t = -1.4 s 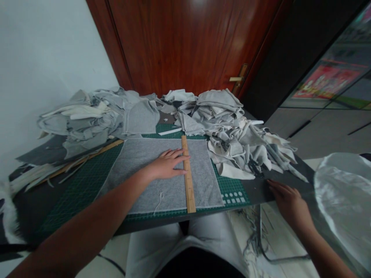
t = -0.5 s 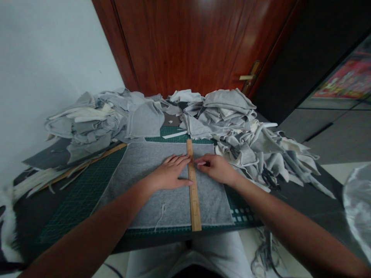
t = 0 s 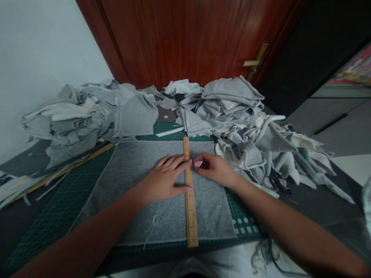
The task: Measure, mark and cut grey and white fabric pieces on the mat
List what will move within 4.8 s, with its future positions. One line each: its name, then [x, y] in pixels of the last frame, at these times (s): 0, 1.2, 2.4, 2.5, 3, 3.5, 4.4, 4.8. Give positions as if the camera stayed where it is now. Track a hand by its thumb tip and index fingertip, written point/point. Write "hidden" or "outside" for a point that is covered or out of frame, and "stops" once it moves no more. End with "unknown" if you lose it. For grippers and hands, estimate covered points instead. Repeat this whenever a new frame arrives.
pink tailor's chalk: [198, 164] [194, 170] [191, 148] [191, 146] [191, 140] [191, 134] [190, 161] [192, 161]
right hand: [197, 170]/[195, 165] [194, 175]/[192, 171] [191, 152]/[190, 149] [190, 150]/[190, 147] [190, 144]/[189, 142] [191, 136]/[192, 136] [191, 166]/[189, 162] [192, 167]/[190, 163]

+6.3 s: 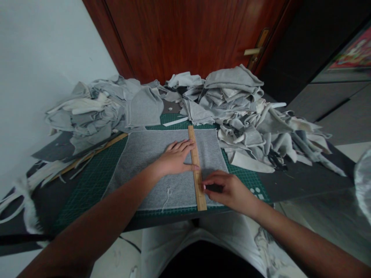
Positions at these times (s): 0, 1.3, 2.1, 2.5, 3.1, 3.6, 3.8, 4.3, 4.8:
pink tailor's chalk: [204, 187] [209, 207] [206, 182] [207, 188] [205, 188] [202, 175] [202, 168] [199, 154] [196, 141]
right hand: [205, 192]/[199, 189] [211, 214]/[203, 208] [205, 185]/[201, 185] [205, 193]/[203, 192] [205, 194]/[199, 188] [202, 179]/[195, 174] [201, 173]/[196, 168] [199, 158]/[194, 154] [196, 144]/[192, 140]

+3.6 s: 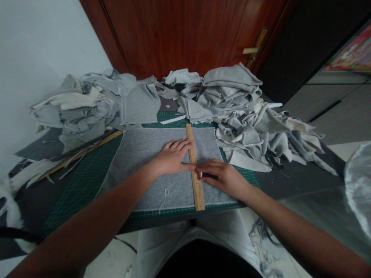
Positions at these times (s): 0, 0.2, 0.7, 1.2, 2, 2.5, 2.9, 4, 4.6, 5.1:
pink tailor's chalk: [200, 175] [200, 168] [197, 153] [194, 140] [193, 128] [192, 124] [198, 130] [195, 142] [198, 159] [202, 179]
right hand: [201, 179]/[194, 174] [200, 173]/[194, 168] [197, 158]/[192, 153] [194, 144]/[190, 139] [192, 131]/[189, 129] [192, 127]/[189, 124] [196, 132]/[196, 130] [194, 144]/[194, 143] [198, 162]/[197, 160] [202, 182]/[199, 182]

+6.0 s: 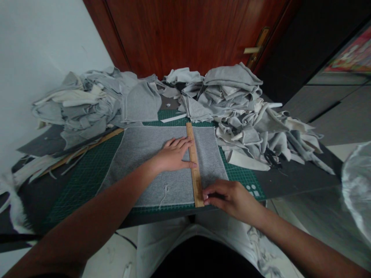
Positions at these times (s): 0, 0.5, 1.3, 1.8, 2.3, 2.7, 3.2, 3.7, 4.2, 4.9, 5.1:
wooden ruler: [194, 160] [194, 160] [176, 157] stops
pink tailor's chalk: [206, 198] [212, 188] [225, 180] [279, 164] [291, 169] [292, 170] [294, 172] stops
black scissors: [272, 158] [272, 158] [272, 158] [272, 158] [272, 158] [272, 158] [267, 153] [272, 151] [324, 152] outside outside
left hand: [197, 165]/[192, 142] [197, 165]/[193, 143] [175, 163]/[175, 141] [175, 162]/[175, 142] [162, 132]/[161, 128] [117, 164]/[117, 159] [113, 181]/[115, 175] [130, 181]/[128, 172] [137, 182]/[135, 173] [197, 251]/[207, 240] [215, 260]/[230, 247]
right hand: [205, 202]/[202, 199] [211, 194]/[208, 190] [226, 182]/[223, 177] [279, 168]/[282, 164] [292, 174]/[292, 173] [264, 161]/[263, 155] [264, 150]/[268, 150] [266, 155]/[263, 153] [318, 156]/[316, 153] unknown

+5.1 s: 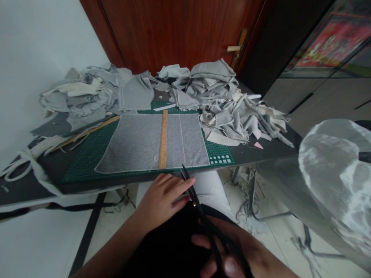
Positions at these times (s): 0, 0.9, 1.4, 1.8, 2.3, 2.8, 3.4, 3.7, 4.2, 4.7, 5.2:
black scissors: [203, 217] [202, 214] [200, 210] [199, 206] [193, 204] [192, 204] [193, 204] [193, 204] [192, 202] [191, 198] [190, 196]
left hand: [185, 194]/[194, 182] [175, 174]/[176, 174] [177, 169]/[178, 168] [178, 167]/[178, 168] [177, 167]/[177, 168] [178, 167]/[178, 169] stops
right hand: outside/[196, 222] [209, 250]/[194, 216] [207, 242]/[196, 217] [204, 233]/[197, 215] [190, 220]/[191, 209] [189, 220]/[187, 209] [188, 216]/[187, 209] [188, 217]/[187, 210] [187, 216]/[187, 209] [186, 209]/[186, 202] [183, 206]/[185, 201]

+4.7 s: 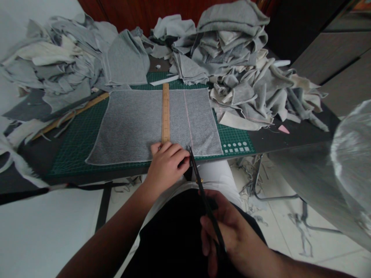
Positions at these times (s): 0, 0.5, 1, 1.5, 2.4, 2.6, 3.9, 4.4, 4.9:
black scissors: [205, 200] [204, 197] [203, 195] [202, 190] [199, 185] [199, 184] [197, 175] [196, 173] [196, 169]
right hand: [201, 218]/[196, 198] [197, 214]/[194, 196] [197, 213]/[196, 195] [196, 205]/[195, 189] [192, 199]/[195, 184] [190, 199]/[193, 185] [192, 188]/[192, 176] [190, 185]/[190, 174] [190, 178]/[190, 170]

